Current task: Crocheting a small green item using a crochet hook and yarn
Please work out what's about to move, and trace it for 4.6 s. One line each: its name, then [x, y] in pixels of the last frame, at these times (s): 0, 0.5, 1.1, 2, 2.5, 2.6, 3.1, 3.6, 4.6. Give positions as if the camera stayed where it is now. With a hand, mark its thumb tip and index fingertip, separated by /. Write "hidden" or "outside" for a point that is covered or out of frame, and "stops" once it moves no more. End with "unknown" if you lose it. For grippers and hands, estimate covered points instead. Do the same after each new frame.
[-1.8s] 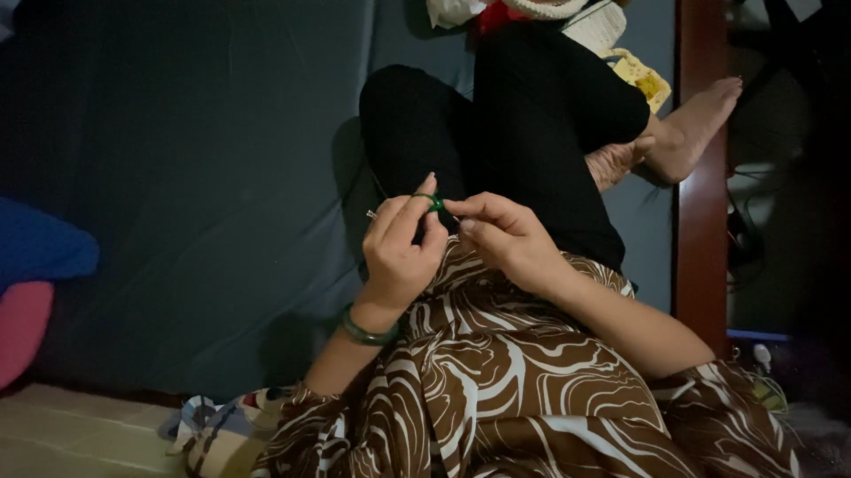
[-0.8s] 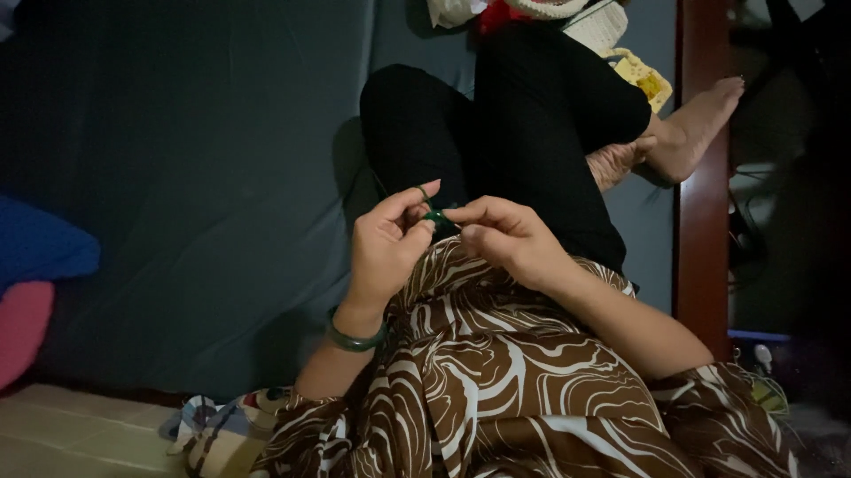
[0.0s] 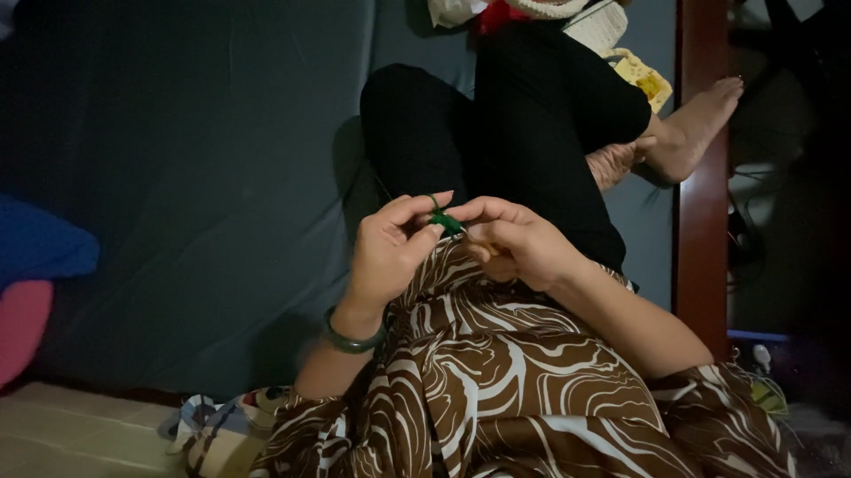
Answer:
yellow-handled crochet hook: [476, 240] [487, 241] [470, 235] [475, 233] [478, 233] [475, 222] [478, 221] [479, 224] [476, 230]
left hand: [441, 231]/[447, 203] [448, 235]/[451, 201] [437, 234]/[450, 208] [438, 240]/[452, 219] [452, 216]/[448, 184] [454, 221]/[447, 185] [447, 228]/[444, 189] [440, 231]/[443, 196] [434, 231]/[444, 204]
right hand: [479, 228]/[453, 209] [483, 226]/[461, 205] [478, 232]/[455, 216] [475, 236]/[456, 228] [479, 217]/[466, 198] [476, 222]/[471, 196] [479, 224]/[479, 202] [475, 224]/[471, 215] [480, 230]/[473, 228]

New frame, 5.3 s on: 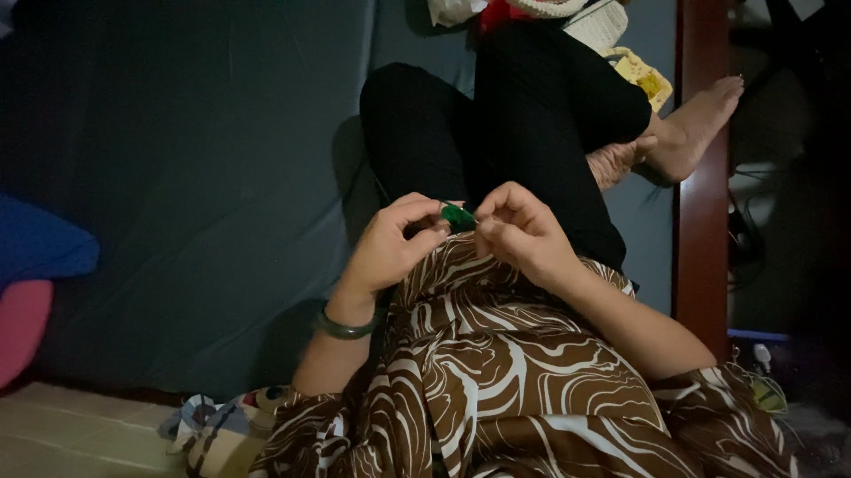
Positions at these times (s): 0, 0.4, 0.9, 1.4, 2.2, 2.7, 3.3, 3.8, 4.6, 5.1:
small green crochet piece with yarn: [456, 216] [461, 207] [474, 275] [457, 223] [449, 225] [448, 227] stops
yellow-handled crochet hook: [480, 223] [488, 225] [500, 273] [490, 253] [478, 230] [483, 230] [478, 233] [475, 237] [475, 235] [470, 242]
left hand: [444, 234]/[451, 215] [416, 203]/[422, 216] [434, 237]/[449, 185] [448, 225]/[454, 177] [441, 232]/[440, 169] [439, 235]/[440, 172] [439, 240]/[446, 177] stops
right hand: [487, 224]/[479, 213] [495, 225]/[473, 195] [519, 277]/[485, 260] [489, 233]/[464, 211] [477, 234]/[469, 222] [478, 230]/[470, 222] [476, 236]/[474, 234] stops

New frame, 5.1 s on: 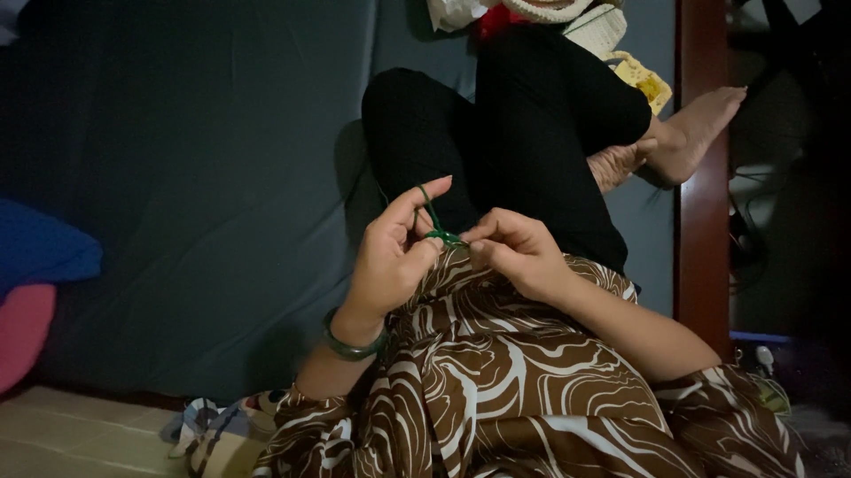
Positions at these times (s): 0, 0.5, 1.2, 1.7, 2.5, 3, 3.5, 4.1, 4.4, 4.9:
small green crochet piece with yarn: [444, 238] [453, 227] [455, 229] [457, 232] [464, 217] [459, 221] [451, 222] stops
yellow-handled crochet hook: [468, 246] [474, 239] [482, 251] [474, 241] [480, 223] [484, 223] [485, 227] [477, 233] [473, 237] [470, 238]
left hand: [436, 243]/[445, 183] [440, 230]/[443, 175] [448, 236]/[449, 179] [448, 236]/[447, 181] [462, 224]/[442, 163] [452, 224]/[433, 165] [443, 226]/[430, 167] [440, 226]/[434, 170] [444, 229]/[439, 173] [447, 234]/[445, 181]
right hand: [475, 244]/[466, 241] [484, 236]/[461, 216] [484, 239]/[461, 212] [484, 239]/[464, 220] [483, 227]/[487, 203] [481, 229]/[489, 205] [477, 225]/[471, 215] [480, 237]/[474, 226] [484, 238]/[473, 231] [482, 235]/[464, 207]

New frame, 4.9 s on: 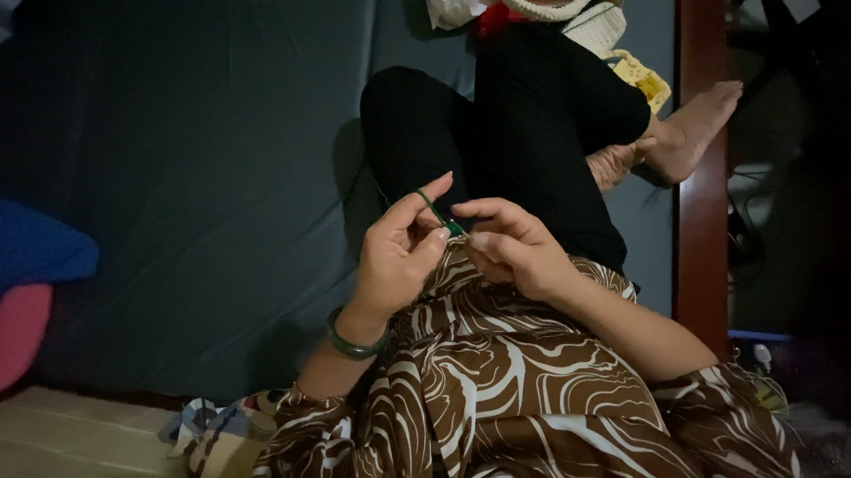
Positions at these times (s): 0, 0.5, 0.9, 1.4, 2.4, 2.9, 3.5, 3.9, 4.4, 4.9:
yellow-handled crochet hook: [469, 239] [472, 234] [475, 228] [478, 222] [479, 227] [471, 235] [466, 238] [486, 238] [480, 221] [479, 227]
left hand: [447, 235]/[445, 182] [452, 234]/[449, 181] [455, 231]/[479, 190] [459, 226]/[443, 170] [441, 228]/[426, 173] [446, 233]/[440, 176] [447, 236]/[449, 180] [464, 227]/[466, 180] [449, 224]/[439, 172] [446, 228]/[434, 173]
right hand: [481, 235]/[463, 208] [485, 236]/[463, 210] [483, 234]/[468, 221] [479, 227]/[484, 197] [478, 229]/[473, 218] [483, 237]/[473, 230] [478, 243]/[455, 220] [488, 225]/[476, 208] [483, 227]/[487, 207] [483, 231]/[481, 217]

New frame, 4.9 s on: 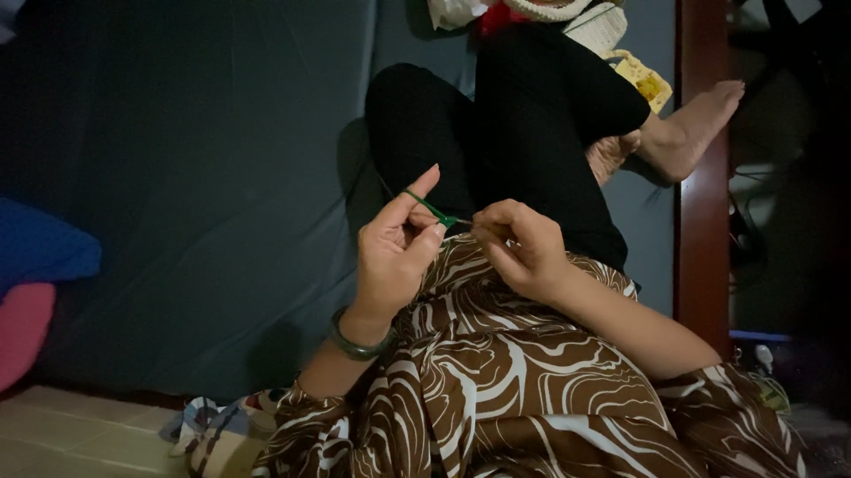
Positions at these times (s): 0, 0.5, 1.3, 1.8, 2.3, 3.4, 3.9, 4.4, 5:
small green crochet piece with yarn: [445, 222] [445, 223] [453, 232] [456, 215] [446, 215] [448, 219] [448, 220] [467, 215] [444, 216]
yellow-handled crochet hook: [477, 226] [469, 230] [467, 241] [473, 219] [479, 220] [471, 231] [467, 234] [484, 235] [477, 223]
left hand: [444, 228]/[431, 172] [441, 228]/[432, 171] [448, 238]/[454, 186] [454, 223]/[440, 167] [445, 222]/[432, 168] [445, 227]/[443, 177] [446, 230]/[446, 181] [475, 227]/[472, 181] [443, 224]/[430, 169]
right hand: [481, 231]/[479, 216] [482, 233]/[474, 228] [481, 240]/[463, 230] [475, 224]/[479, 192] [477, 226]/[484, 189] [484, 231]/[472, 197] [482, 235]/[458, 206] [486, 223]/[476, 206] [479, 229]/[487, 192]

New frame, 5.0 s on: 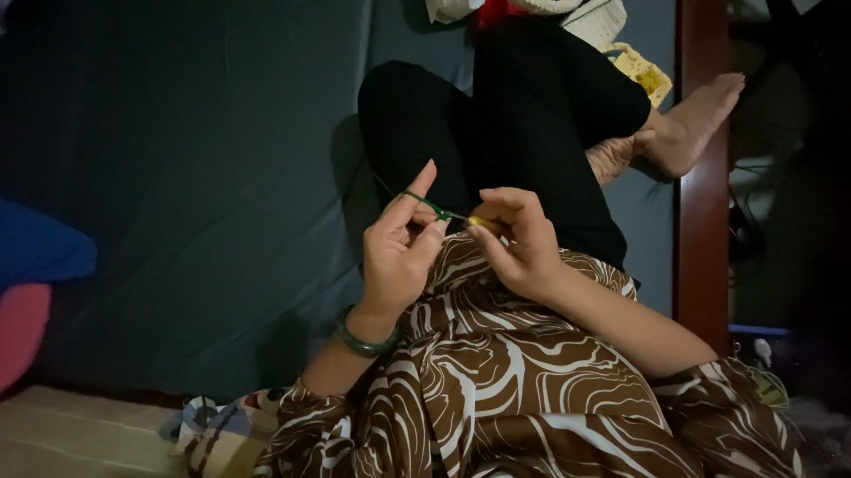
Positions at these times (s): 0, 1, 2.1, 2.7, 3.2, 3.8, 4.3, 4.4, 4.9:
small green crochet piece with yarn: [443, 215] [443, 222] [439, 216] [452, 215] [457, 209] stops
left hand: [442, 223]/[428, 168] [440, 234]/[451, 190] [440, 226]/[440, 177] [451, 228]/[455, 190] [459, 225]/[458, 206] [443, 227]/[449, 219] [440, 225]/[448, 221] [441, 227]/[450, 221] [444, 231]/[456, 230]
right hand: [477, 228]/[486, 190] [477, 236]/[456, 205] [474, 228]/[483, 188] [483, 225]/[466, 186] [496, 212]/[478, 181] stops

